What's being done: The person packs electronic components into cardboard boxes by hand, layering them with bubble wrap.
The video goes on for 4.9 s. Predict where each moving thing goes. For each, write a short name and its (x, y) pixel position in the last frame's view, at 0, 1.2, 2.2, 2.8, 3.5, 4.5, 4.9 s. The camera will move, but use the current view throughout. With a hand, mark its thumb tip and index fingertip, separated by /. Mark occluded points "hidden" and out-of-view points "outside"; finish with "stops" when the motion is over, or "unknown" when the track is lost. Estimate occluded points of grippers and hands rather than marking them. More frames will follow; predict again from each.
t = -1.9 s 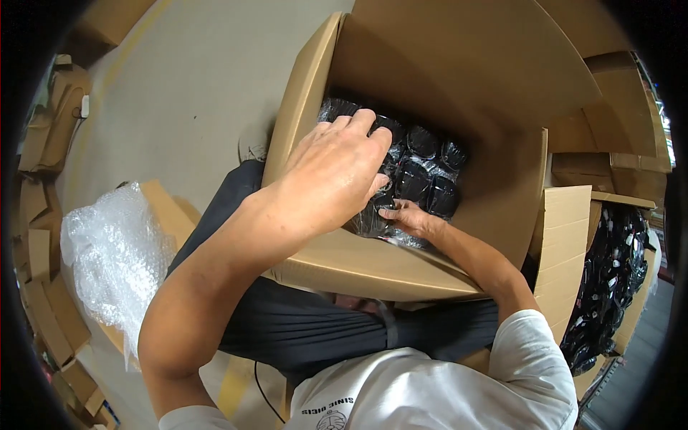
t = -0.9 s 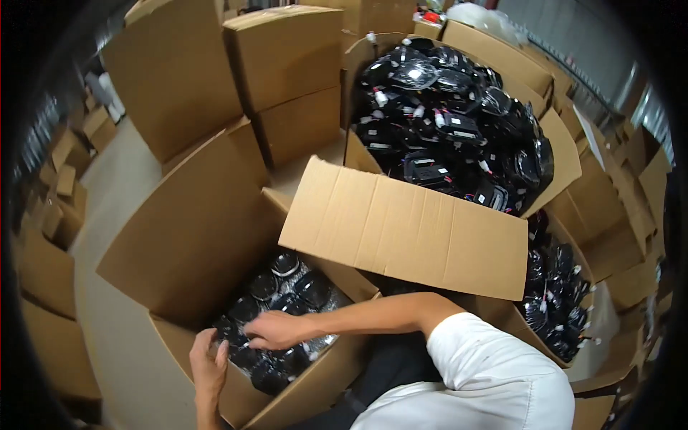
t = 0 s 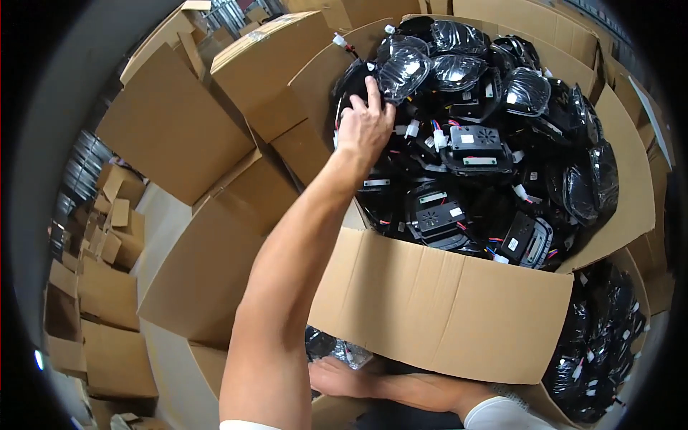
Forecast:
black plastic-wrapped electronic component: (402, 73) (267, 373) (284, 367) (296, 348) (352, 350) (329, 369) (329, 369)
black plastic-wrapped electronic component: hidden hidden (261, 177) (195, 364) (209, 364) (381, 323) (370, 334)
left hand: (382, 117)/(381, 106) (277, 352)/(278, 338) (249, 197)/(256, 196) (193, 377)/(199, 373) (207, 379)/(210, 372) (266, 399)/(256, 386) (260, 407)/(249, 394)
right hand: (312, 383)/(313, 378) (296, 344)/(278, 343) (296, 360)/(292, 345) (309, 342)/(303, 328) (357, 353)/(368, 341) (369, 310)/(368, 309) (360, 345)/(367, 321)

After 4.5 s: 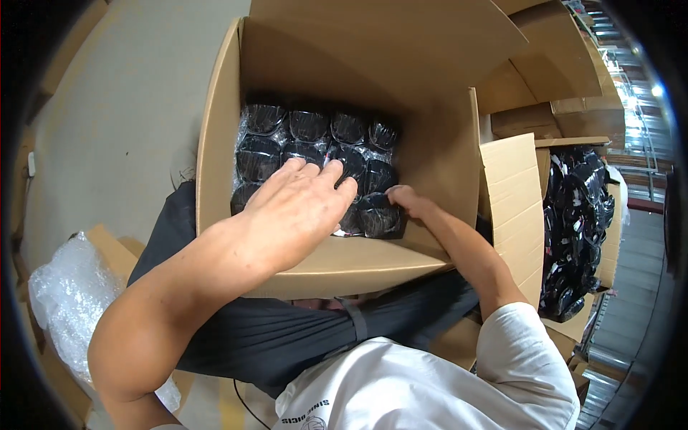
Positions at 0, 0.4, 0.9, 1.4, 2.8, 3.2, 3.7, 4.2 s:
bubble wrap sheet: (73, 301) (73, 301) (73, 301) (73, 301) (185, 274) (268, 182) (317, 154) (319, 173)
left hand: (327, 222)/(338, 191) (301, 226)/(306, 194) (305, 229)/(313, 194) (294, 175)/(284, 151) (345, 286)/(343, 284) (325, 207)/(311, 155) (287, 169)/(282, 133) (284, 199)/(275, 160)
right hand: (389, 198)/(383, 196) (356, 217)/(373, 203) (362, 230)/(370, 206) (370, 194)/(379, 160) (308, 218)/(276, 135) (396, 112)/(395, 113) (408, 138)/(407, 137) (398, 148)/(401, 137)

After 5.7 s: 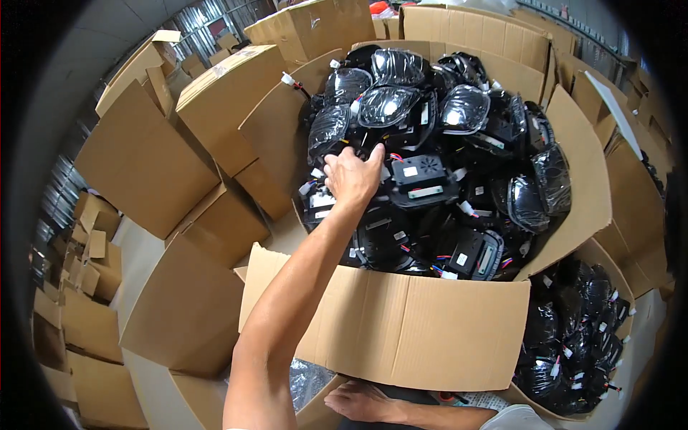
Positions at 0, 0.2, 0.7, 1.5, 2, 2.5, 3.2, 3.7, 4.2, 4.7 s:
black plastic-wrapped electronic component: (329, 131) (329, 131) (332, 131) (326, 159) (366, 102) (230, 379) (176, 361) (233, 372) (231, 380) (230, 373)
black plastic-wrapped electronic component: hidden hidden hidden hidden (291, 101) (172, 373) (217, 428) outside (185, 424) (215, 409)
black plastic-wrapped electronic component: hidden hidden hidden hidden hidden (240, 421) outside outside outside outside
black plastic-wrapped electronic component: hidden hidden hidden hidden (341, 225) outside outside outside outside outside
left hand: (381, 150)/(349, 155) (375, 153)/(348, 156) (371, 165)/(356, 160) (377, 174)/(365, 175) (323, 118)/(320, 113) (191, 401)/(188, 386) (231, 425)/(240, 428) outside outside/(218, 427) outside
right hand: (335, 401)/(346, 402) (329, 405)/(339, 407) (328, 403)/(336, 403) (326, 403)/(335, 403) (330, 401)/(338, 402) (310, 385)/(294, 384) (165, 342)/(164, 351) (226, 361)/(231, 362) (227, 375)/(239, 376) (212, 389)/(216, 392)

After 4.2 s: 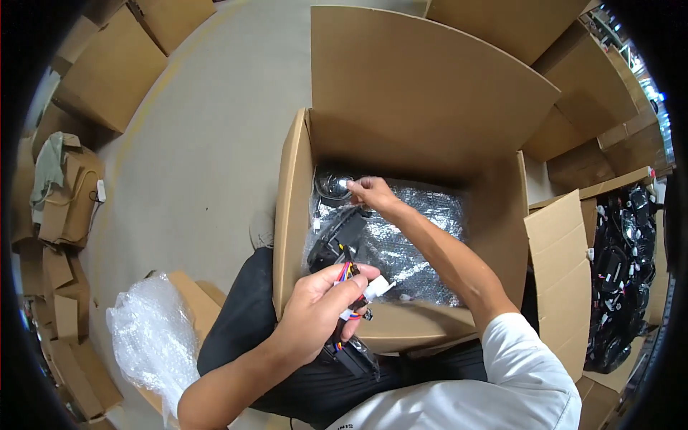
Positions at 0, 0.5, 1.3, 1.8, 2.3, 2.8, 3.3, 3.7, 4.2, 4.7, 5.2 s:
black plastic-wrapped electronic component: (338, 239) (357, 229) (376, 185) (384, 181) stops
black plastic-wrapped electronic component: (335, 349) (315, 360) (334, 334) (325, 295) (376, 298) (417, 277) (418, 245) (421, 199) (429, 191) stops
black plastic-wrapped electronic component: (357, 358) (336, 365) (361, 336) (346, 338) (346, 319) (347, 338) (338, 325) (338, 318) (366, 287) (344, 282) (459, 195)
left hand: (361, 278)/(375, 278) (420, 324)/(392, 324) (375, 262)/(380, 262) (404, 287)/(399, 275) (425, 348)/(415, 342) (427, 272)/(406, 263) (413, 239)/(382, 208) (388, 242)/(362, 237) (393, 219)/(385, 226) (448, 285)/(439, 275) (455, 316)/(444, 280)
right hand: (347, 181)/(349, 194) (381, 204)/(366, 205) (384, 186)/(399, 180) (376, 220)/(353, 252) (373, 307)/(372, 286) (418, 253)/(408, 252) (462, 219)/(430, 209) (433, 190)/(429, 192) (438, 187)/(442, 191) (393, 267)/(372, 256) (475, 185)/(474, 182)

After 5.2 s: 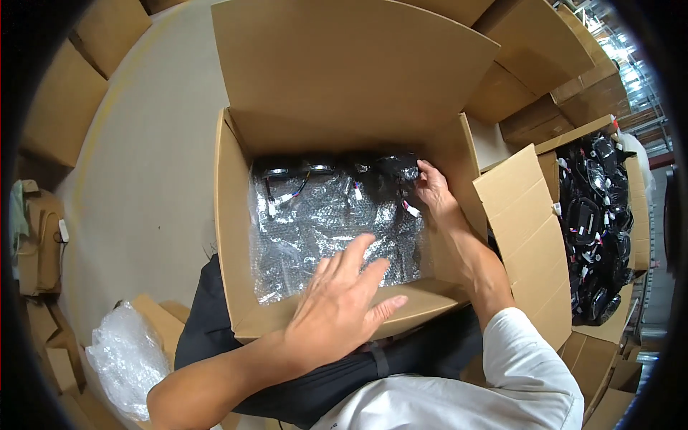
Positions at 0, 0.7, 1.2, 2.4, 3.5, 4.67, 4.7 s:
black plastic-wrapped electronic component: (399, 170) (394, 171) (387, 174) hidden hidden (383, 176) (383, 176)
black plastic-wrapped electronic component: hidden hidden hidden hidden (532, 181) (223, 249) (224, 248)
left hand: (400, 300)/(381, 263) (396, 306)/(381, 272) (388, 311)/(373, 277) (575, 208)/(571, 172) (535, 193)/(513, 162) (184, 211)/(195, 210) (183, 213)/(194, 212)
right hand: (413, 157)/(412, 154) (368, 175)/(374, 164) (378, 187)/(388, 160) (393, 266)/(392, 266) (447, 246)/(466, 186) (288, 225)/(295, 227) (287, 230)/(295, 231)

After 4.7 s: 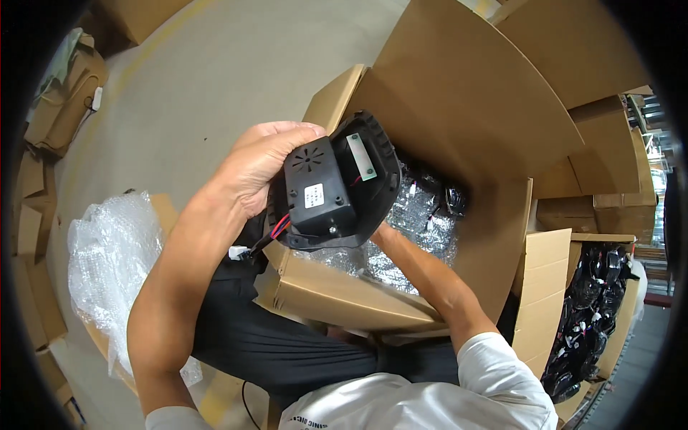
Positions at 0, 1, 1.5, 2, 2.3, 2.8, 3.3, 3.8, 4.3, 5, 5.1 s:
black plastic-wrapped electronic component: (335, 185) (371, 206) (377, 212) (384, 220) stops
black plastic-wrapped electronic component: (603, 312) (603, 312) (603, 312) (595, 305) (580, 335) (576, 343) (576, 305) (561, 245) (453, 139) (462, 176) (461, 203)
black plastic-wrapped electronic component: (565, 322) (565, 322) (565, 322) (565, 322) (565, 322) (561, 344) (561, 331) (578, 308) (452, 242) (433, 231) (451, 241)
left hand: (320, 128)/(324, 135) (355, 161)/(348, 173) (538, 268)/(537, 262) (585, 297)/(585, 279) (576, 317)/(568, 307) (569, 330)/(563, 321) (563, 252)/(562, 259) (524, 182)/(523, 199) (424, 96)/(430, 117) (445, 136)/(432, 147) (460, 162)/(443, 171)
right hand: (344, 201)/(348, 206) (376, 203)/(385, 206) (408, 279)/(422, 261) (428, 286)/(429, 285) (400, 282)/(401, 285) (387, 306)/(397, 286) (548, 297)/(544, 268) (554, 238)/(517, 190) (459, 201)/(447, 202) (421, 221)/(433, 206) (454, 192)/(456, 192)

